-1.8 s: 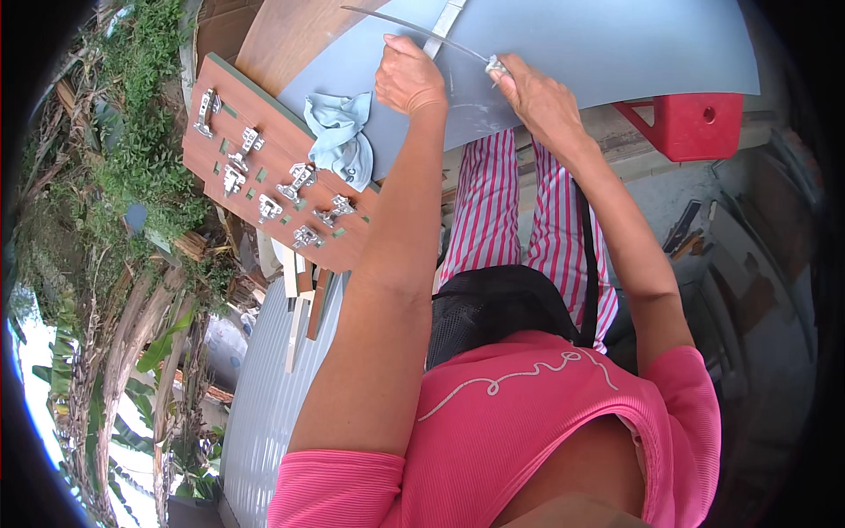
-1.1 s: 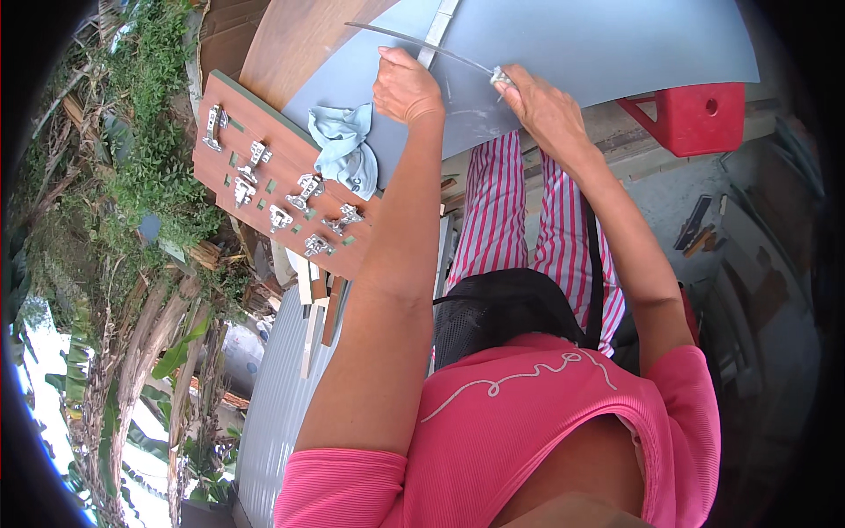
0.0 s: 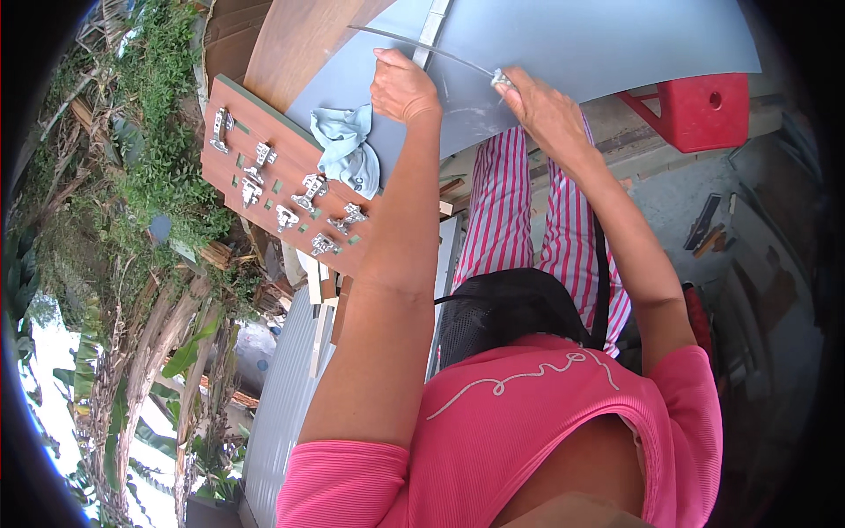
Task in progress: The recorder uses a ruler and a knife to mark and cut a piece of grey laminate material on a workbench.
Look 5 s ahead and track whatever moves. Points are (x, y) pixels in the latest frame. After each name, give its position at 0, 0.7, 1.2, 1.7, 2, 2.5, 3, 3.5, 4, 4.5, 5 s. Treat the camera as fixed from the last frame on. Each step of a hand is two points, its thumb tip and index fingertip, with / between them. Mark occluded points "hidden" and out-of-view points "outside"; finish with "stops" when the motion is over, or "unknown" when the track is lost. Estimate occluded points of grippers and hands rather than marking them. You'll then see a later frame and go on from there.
hacksaw blade with cloth-wrapped handle: (456, 58) (487, 71) (472, 62) (439, 48) (432, 43) (443, 49) (458, 55) (460, 56) (449, 51) (435, 45) (428, 44)
right hand: (504, 91)/(512, 77) (528, 102)/(535, 90) (512, 92)/(518, 78) (482, 75)/(490, 63) (476, 72)/(485, 58) (486, 78)/(497, 68) (498, 85)/(509, 72) (501, 86)/(509, 70) (494, 81)/(502, 68) (480, 74)/(487, 60) (472, 72)/(481, 58)

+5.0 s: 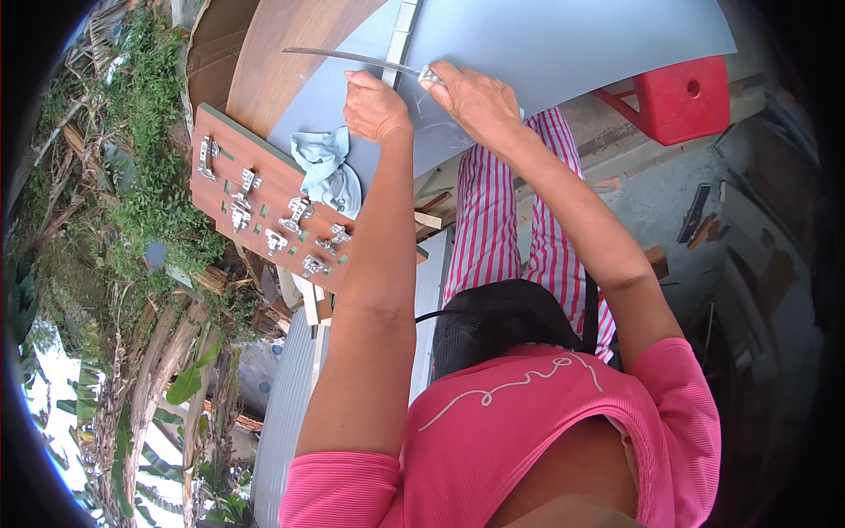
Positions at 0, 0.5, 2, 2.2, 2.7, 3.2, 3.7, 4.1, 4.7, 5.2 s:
hacksaw blade with cloth-wrapped handle: (392, 66) (405, 69) (435, 81) (403, 68) (412, 73) (439, 82) (423, 75) (422, 75) (417, 75) (425, 78)
right hand: (436, 89)/(446, 74) (448, 93)/(460, 82) (473, 107)/(485, 98) (445, 91)/(456, 80) (453, 96)/(465, 87) (479, 107)/(490, 96) (491, 120)/(500, 101) (487, 113)/(478, 81) (486, 112)/(468, 84) (491, 115)/(474, 88)

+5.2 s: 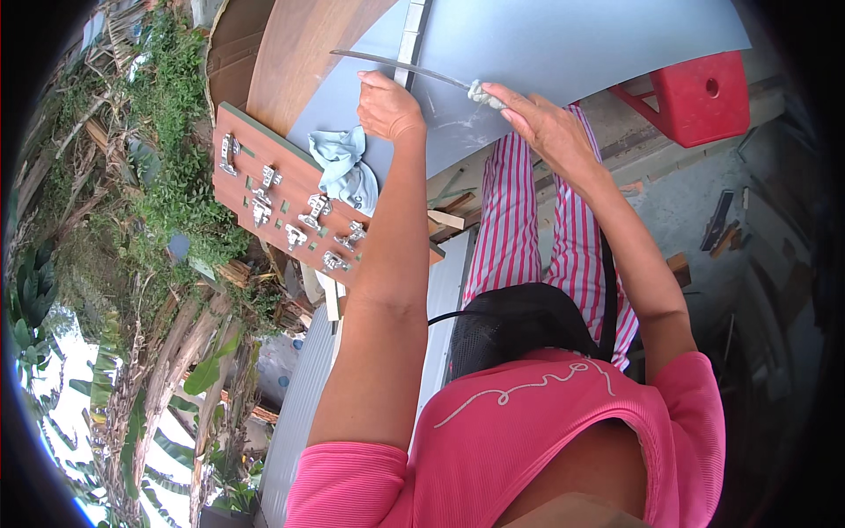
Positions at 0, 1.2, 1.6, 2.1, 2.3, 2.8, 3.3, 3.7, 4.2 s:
hacksaw blade with cloth-wrapped handle: (440, 77) (449, 79) (419, 70) (425, 70) (423, 70) (434, 75) (419, 70) stops
right hand: (506, 114)/(489, 86) (512, 116)/(494, 88) (479, 102)/(460, 74) (482, 104)/(466, 78) (480, 106)/(465, 79) (488, 117)/(475, 86) (470, 109)/(456, 80) stops

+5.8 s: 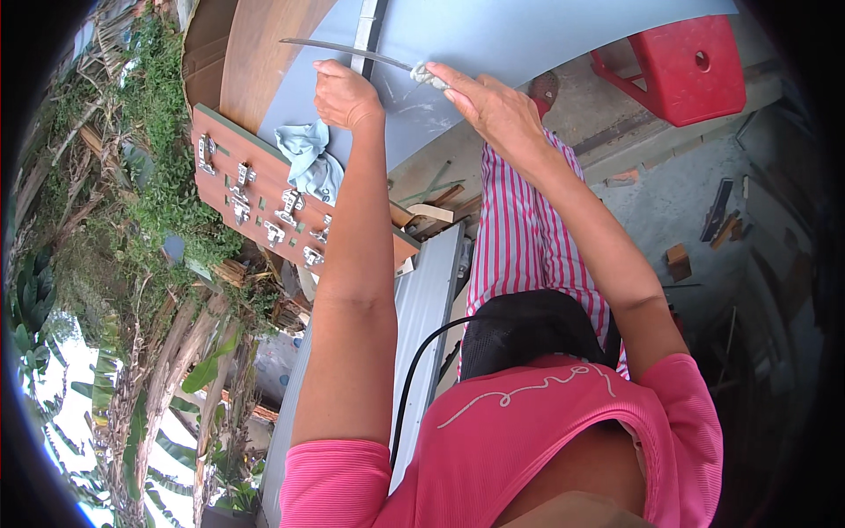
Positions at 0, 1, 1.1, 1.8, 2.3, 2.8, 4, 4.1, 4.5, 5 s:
hacksaw blade with cloth-wrapped handle: (385, 59) (401, 65) (388, 60) (412, 72) (397, 64) (379, 56) (391, 54) (397, 49) (409, 41) (425, 12)
white marked bar (ruler): (366, 37) (365, 37) (364, 37) (361, 40) (360, 41) (365, 39) (382, 18) (384, 22) (383, 22) (393, 15)
right hand: (456, 99)/(438, 69) (471, 107)/(451, 75) (461, 100)/(441, 69) (477, 114)/(460, 84) (473, 107)/(454, 75) (458, 92)/(438, 66) (467, 102)/(450, 56) (482, 98)/(465, 53) (474, 85)/(475, 63) (494, 30)/(489, 9)

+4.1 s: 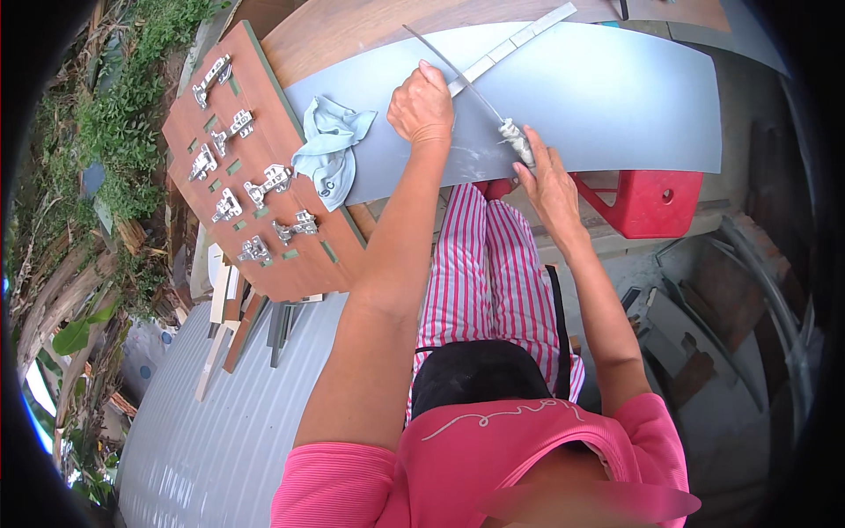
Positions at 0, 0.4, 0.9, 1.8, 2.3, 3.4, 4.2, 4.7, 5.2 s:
hacksaw blade with cloth-wrapped handle: (478, 95) (483, 93) (510, 79) (544, 25) (526, 60) (558, 106) (552, 113) (568, 118) (559, 115)
white marked bar (ruler): (481, 67) (484, 67) (493, 67) (531, 64) (527, 69) (550, 88) (531, 90) (527, 95) (526, 94)
left hand: (424, 65)/(428, 86) (427, 65)/(433, 86) (453, 72)/(459, 92) (532, 75)/(519, 83) (532, 91)/(517, 93) (550, 119)/(537, 120) (527, 112)/(521, 113) stops
right hand: (520, 168)/(530, 129) (517, 154)/(525, 138) (555, 124)/(559, 107) (605, 95)/(604, 78) (592, 89)/(587, 69) (615, 121)/(603, 96) (611, 119)/(585, 107) (625, 126)/(602, 114) (617, 121)/(592, 109)

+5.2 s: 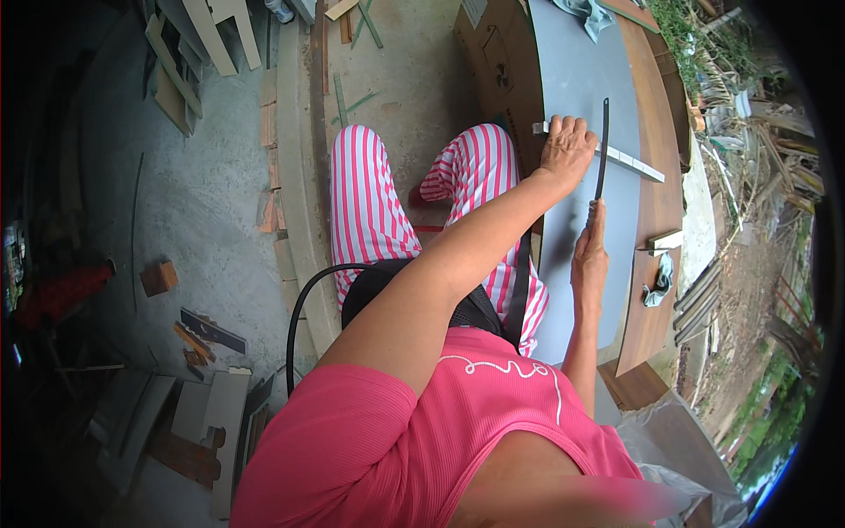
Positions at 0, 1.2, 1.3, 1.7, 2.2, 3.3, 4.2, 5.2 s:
hacksaw blade with cloth-wrapped handle: (602, 166) (597, 165) (598, 161) (600, 137) (600, 116) (598, 126) (590, 141) (589, 138)
white marked bar (ruler): (603, 149) (600, 138) (601, 137) (598, 142) (598, 135) (597, 132) (591, 121) (589, 122)
left hand: (579, 147)/(583, 139) (574, 135)/(579, 131) (574, 134)/(579, 130) (574, 137)/(579, 132) (573, 132)/(578, 127) (572, 128)/(576, 122) (565, 119)/(570, 115) (565, 118)/(569, 115)
right hand: (589, 226)/(606, 198) (586, 228)/(602, 199) (586, 225)/(603, 194) (589, 198)/(605, 169) (591, 179)/(607, 150) (586, 191)/(602, 161) (581, 207)/(598, 176) (580, 201)/(596, 170)

